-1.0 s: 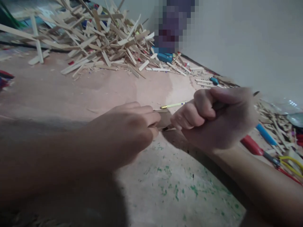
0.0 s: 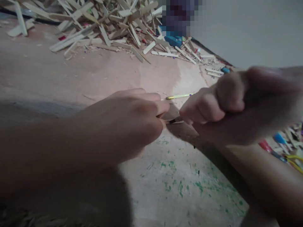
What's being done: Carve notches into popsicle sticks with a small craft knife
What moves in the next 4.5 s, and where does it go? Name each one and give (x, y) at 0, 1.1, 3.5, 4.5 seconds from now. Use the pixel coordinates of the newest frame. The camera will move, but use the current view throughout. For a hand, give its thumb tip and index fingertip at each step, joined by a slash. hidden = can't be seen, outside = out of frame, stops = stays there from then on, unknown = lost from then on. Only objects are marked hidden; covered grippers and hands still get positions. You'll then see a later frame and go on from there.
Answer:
small wooden-handled craft knife: (178, 119) hidden (192, 129) (187, 132)
notched wooden popsicle stick: (169, 122) (176, 139) (173, 134) (171, 134)
left hand: (153, 124)/(146, 136) (158, 145)/(151, 151) (164, 133)/(156, 143) (153, 142)/(155, 149)

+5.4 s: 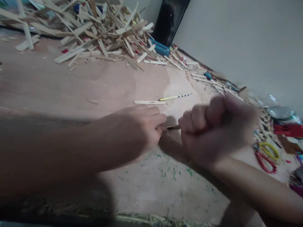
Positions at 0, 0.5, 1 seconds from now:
small wooden-handled craft knife: (175, 128) (175, 130) (183, 124)

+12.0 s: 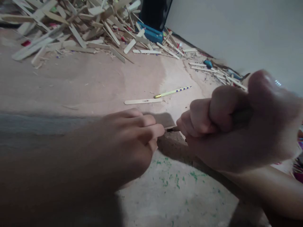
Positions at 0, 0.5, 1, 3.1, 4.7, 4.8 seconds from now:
small wooden-handled craft knife: hidden hidden (182, 123) (194, 123) (189, 126) (182, 134)
notched wooden popsicle stick: (168, 128) (167, 130) (165, 129) (168, 128) (156, 139) (156, 137)
left hand: (154, 136)/(149, 151) (145, 142)/(145, 157) (148, 141)/(148, 146) (149, 144)/(149, 148) (133, 158)/(150, 150) (150, 165)/(163, 152)

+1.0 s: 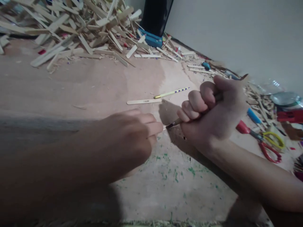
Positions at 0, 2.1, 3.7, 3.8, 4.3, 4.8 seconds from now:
small wooden-handled craft knife: (179, 121) (191, 121) (186, 124) (180, 132) (188, 120) (184, 121)
notched wooden popsicle stick: (164, 127) (167, 127) (156, 137) (156, 136) (170, 127) (167, 127)
left hand: (148, 138)/(148, 143) (149, 141)/(150, 145) (135, 154)/(151, 147) (150, 161)/(163, 149) (161, 140)/(158, 140) unknown
right hand: (203, 72)/(214, 106) (182, 130)/(187, 139) (192, 126)/(185, 129) (189, 131)/(180, 134) (188, 120)/(176, 123) (184, 118)/(178, 130)

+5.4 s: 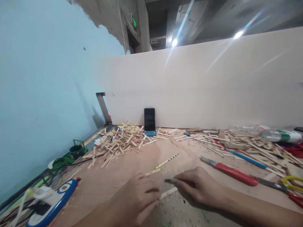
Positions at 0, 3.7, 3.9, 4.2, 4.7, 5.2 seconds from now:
right hand: (170, 185)/(179, 191) (174, 181)/(175, 193) stops

